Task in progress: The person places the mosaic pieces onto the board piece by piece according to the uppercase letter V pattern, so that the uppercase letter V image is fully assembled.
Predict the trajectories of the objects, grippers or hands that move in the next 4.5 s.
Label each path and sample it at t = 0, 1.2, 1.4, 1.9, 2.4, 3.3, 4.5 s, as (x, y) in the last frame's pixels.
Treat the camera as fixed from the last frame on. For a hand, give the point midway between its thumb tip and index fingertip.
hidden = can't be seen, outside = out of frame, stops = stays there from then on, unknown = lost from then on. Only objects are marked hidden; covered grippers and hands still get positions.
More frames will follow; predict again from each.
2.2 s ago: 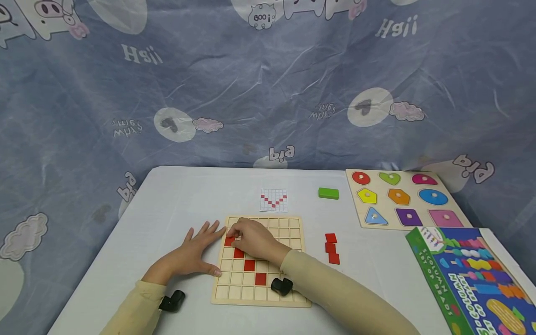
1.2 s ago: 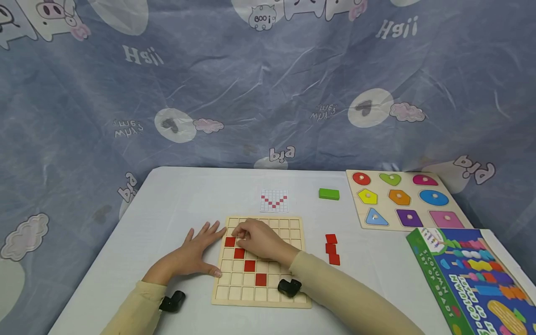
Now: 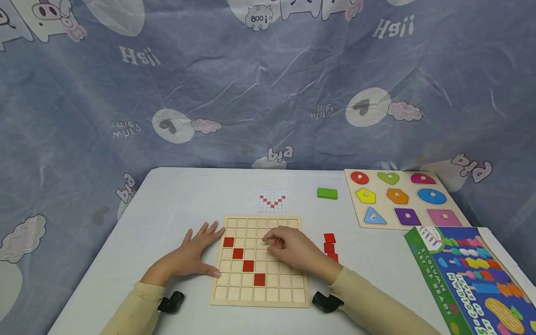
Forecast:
red square mosaic tile: (333, 257) (333, 257) (333, 257) (331, 259) (322, 259) (317, 259) (286, 261)
right hand: (272, 245) (327, 250) (334, 253) (336, 260) (326, 260) (323, 258) (292, 260)

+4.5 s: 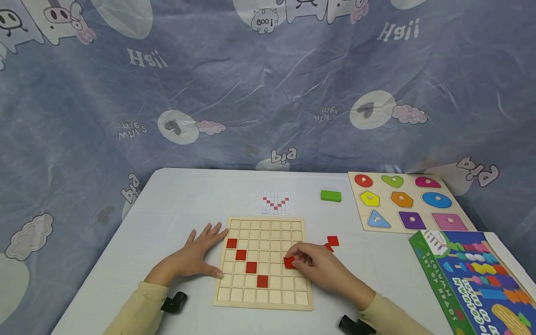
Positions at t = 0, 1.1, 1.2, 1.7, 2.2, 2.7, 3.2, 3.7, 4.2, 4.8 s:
red square mosaic tile: (290, 262) (275, 269) stops
right hand: (296, 262) (282, 269) (282, 269) (280, 270) (280, 271) (281, 268) (291, 264) (311, 256) (329, 250) (329, 250)

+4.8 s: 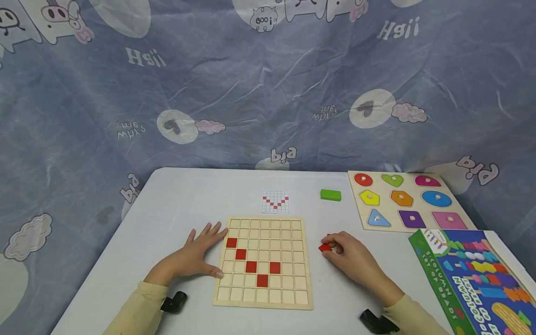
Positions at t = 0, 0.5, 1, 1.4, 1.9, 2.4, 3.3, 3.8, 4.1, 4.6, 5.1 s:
red square mosaic tile: (325, 248) (321, 250) (320, 251) (318, 251) (310, 250) (299, 251) (287, 256) stops
right hand: (329, 249) (325, 251) (324, 253) (323, 250) (316, 248) (306, 250) (294, 255) (293, 256) (293, 257) (293, 257) (297, 254)

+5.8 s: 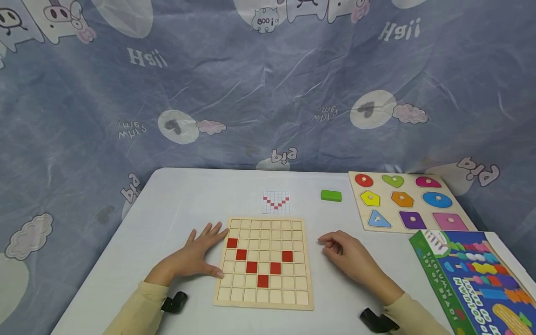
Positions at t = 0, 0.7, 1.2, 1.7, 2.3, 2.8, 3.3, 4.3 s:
red square mosaic tile: (332, 240) (331, 241) (326, 245) (325, 247) (318, 246) (305, 246) (297, 245) (298, 245)
right hand: (328, 246) (337, 241) (331, 246) (331, 248) (324, 245) (312, 244) (305, 244) (303, 246)

